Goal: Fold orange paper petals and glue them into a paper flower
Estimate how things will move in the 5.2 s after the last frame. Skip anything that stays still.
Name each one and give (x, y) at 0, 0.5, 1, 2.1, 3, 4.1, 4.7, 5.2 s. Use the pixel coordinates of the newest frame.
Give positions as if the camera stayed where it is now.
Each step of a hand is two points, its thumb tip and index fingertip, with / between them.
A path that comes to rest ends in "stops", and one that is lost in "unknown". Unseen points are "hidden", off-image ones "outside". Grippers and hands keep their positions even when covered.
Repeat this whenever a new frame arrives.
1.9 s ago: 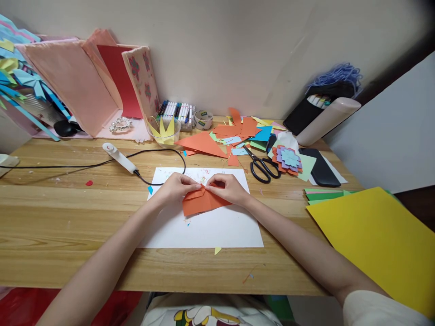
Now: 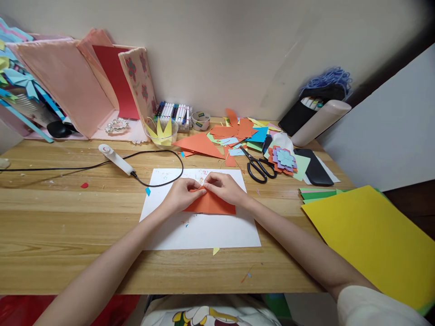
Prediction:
folded orange paper: (210, 203) (206, 193) (209, 199) (200, 196) (200, 194) (202, 202) stops
left hand: (206, 189)/(203, 194) (207, 185)/(204, 185) (207, 183)/(206, 192) (202, 178)/(201, 183) (202, 180)/(200, 182) (207, 185)/(197, 193) (206, 181)/(198, 192) (209, 183)/(207, 186)
right hand: (205, 184)/(205, 188) (211, 178)/(209, 177) (207, 180)/(204, 177) (208, 179)/(208, 183) (207, 181)/(212, 185) (208, 181)/(212, 188) (210, 179)/(216, 190) (209, 181)/(218, 192)

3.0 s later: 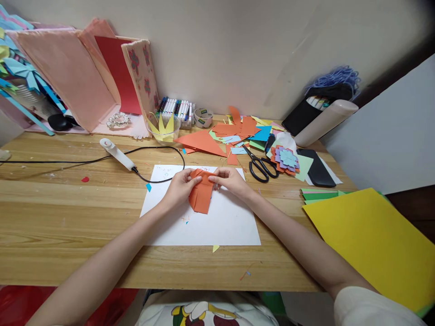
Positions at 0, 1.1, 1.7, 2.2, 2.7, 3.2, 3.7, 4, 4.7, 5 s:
folded orange paper: (201, 191) (203, 199) (203, 198) (201, 197) (202, 202) (200, 198) (203, 186) (209, 188) (203, 182) (202, 184)
left hand: (204, 177)/(202, 180) (209, 182)/(198, 191) (208, 178)/(199, 189) (211, 181)/(208, 183) (211, 183)/(196, 192) (208, 179)/(202, 187) (204, 176)/(198, 174) (206, 183)/(203, 183) (206, 174)/(204, 182) (206, 176)/(205, 183)
right hand: (209, 179)/(213, 182) (210, 178)/(213, 185) (212, 176)/(217, 187) (211, 178)/(220, 189) (208, 179)/(215, 188) (210, 177)/(218, 188) (208, 179)/(210, 184) (219, 164)/(213, 176) (214, 175)/(205, 163) (215, 179)/(201, 165)

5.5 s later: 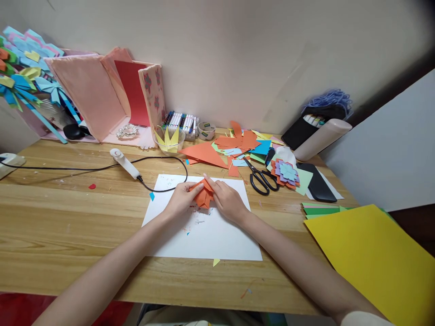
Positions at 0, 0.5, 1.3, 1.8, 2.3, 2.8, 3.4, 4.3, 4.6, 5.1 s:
folded orange paper: (203, 195) (202, 195) (203, 191) (204, 193) (209, 204) (207, 199) (204, 193) (201, 185) stops
left hand: (207, 184)/(207, 193) (206, 185)/(205, 197) (206, 184)/(206, 190) (205, 186)/(205, 192) (211, 194)/(203, 206) (210, 189)/(204, 199) (206, 185)/(203, 194) (201, 179)/(200, 185) (202, 179)/(201, 186) (200, 178)/(197, 186)
right hand: (214, 192)/(205, 174) (213, 195)/(201, 181) (209, 191)/(210, 196) (213, 187)/(217, 198) (214, 186)/(222, 197) (213, 187)/(219, 199) (211, 190)/(218, 207) (212, 190)/(215, 194) (212, 190)/(215, 193) (212, 190)/(209, 193)

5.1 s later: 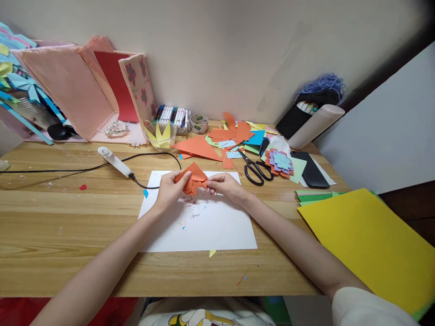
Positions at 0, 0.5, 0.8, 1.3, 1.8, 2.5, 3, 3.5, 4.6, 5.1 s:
folded orange paper: (193, 178) (194, 179) (194, 193) (193, 200) (192, 203) (194, 194) (194, 193) (195, 199) (193, 192) (193, 191)
left hand: (192, 173)/(190, 181) (193, 174)/(192, 182) (198, 190)/(196, 189) (201, 192)/(196, 196) (202, 197)/(195, 202) (199, 189)/(199, 180) (202, 187)/(201, 186) (203, 189)/(199, 192) (201, 187)/(198, 186) (201, 184)/(197, 184)
right hand: (205, 184)/(203, 187) (204, 185)/(208, 190) (204, 188)/(210, 191) (206, 191)/(205, 196) (206, 200)/(205, 202) (204, 187)/(208, 194) (204, 189)/(206, 191) (208, 193)/(205, 195) (205, 187)/(205, 185) (207, 182)/(204, 180)

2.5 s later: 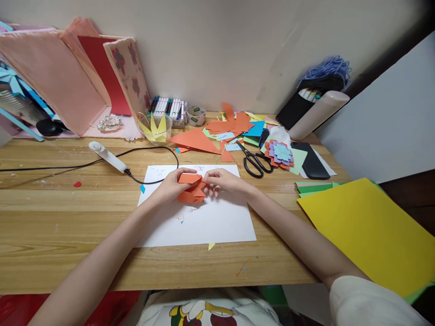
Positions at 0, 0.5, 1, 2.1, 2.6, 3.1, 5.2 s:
folded orange paper: (192, 188) (191, 188) (192, 193) (190, 187) (190, 185) (191, 189) (187, 180)
left hand: (197, 184)/(197, 174) (199, 181)/(199, 180) (200, 183)/(197, 186) (199, 181)/(195, 180) (198, 178)/(194, 178) (202, 185)/(195, 187) (194, 174)/(192, 176)
right hand: (202, 181)/(205, 188) (201, 183)/(204, 185) (206, 187)/(202, 189) (202, 181)/(203, 179) (204, 176)/(201, 174) (205, 187)/(201, 189) unknown

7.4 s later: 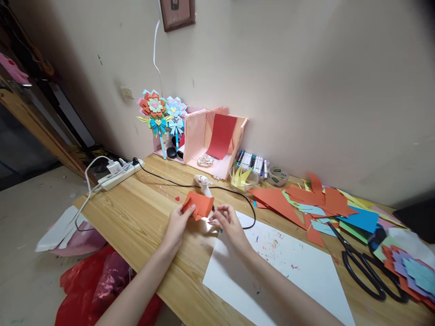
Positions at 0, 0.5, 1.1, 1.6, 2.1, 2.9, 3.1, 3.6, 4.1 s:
folded orange paper: (198, 205) (184, 209) (187, 217) (190, 222) (191, 224) (190, 222) (190, 221) (189, 220) (220, 225)
white hot glue gun: (203, 185) (204, 185) (222, 200) (213, 207) (212, 206) (213, 205) (213, 205) (209, 184) (201, 184)
left hand: (197, 204)/(196, 202) (183, 202)/(184, 204) (181, 204)/(178, 215) (185, 208)/(180, 218) (186, 209)/(180, 218) (184, 208)/(180, 218) (184, 207)/(180, 217) (185, 207)/(184, 215) (214, 208)/(214, 212)
right hand: (218, 209)/(219, 209) (203, 193)/(202, 191) (216, 212)/(216, 219) (211, 217)/(209, 219) (211, 217)/(206, 216) (211, 215)/(209, 214) (212, 214)/(209, 214) (205, 189)/(203, 189) (212, 194)/(212, 188)

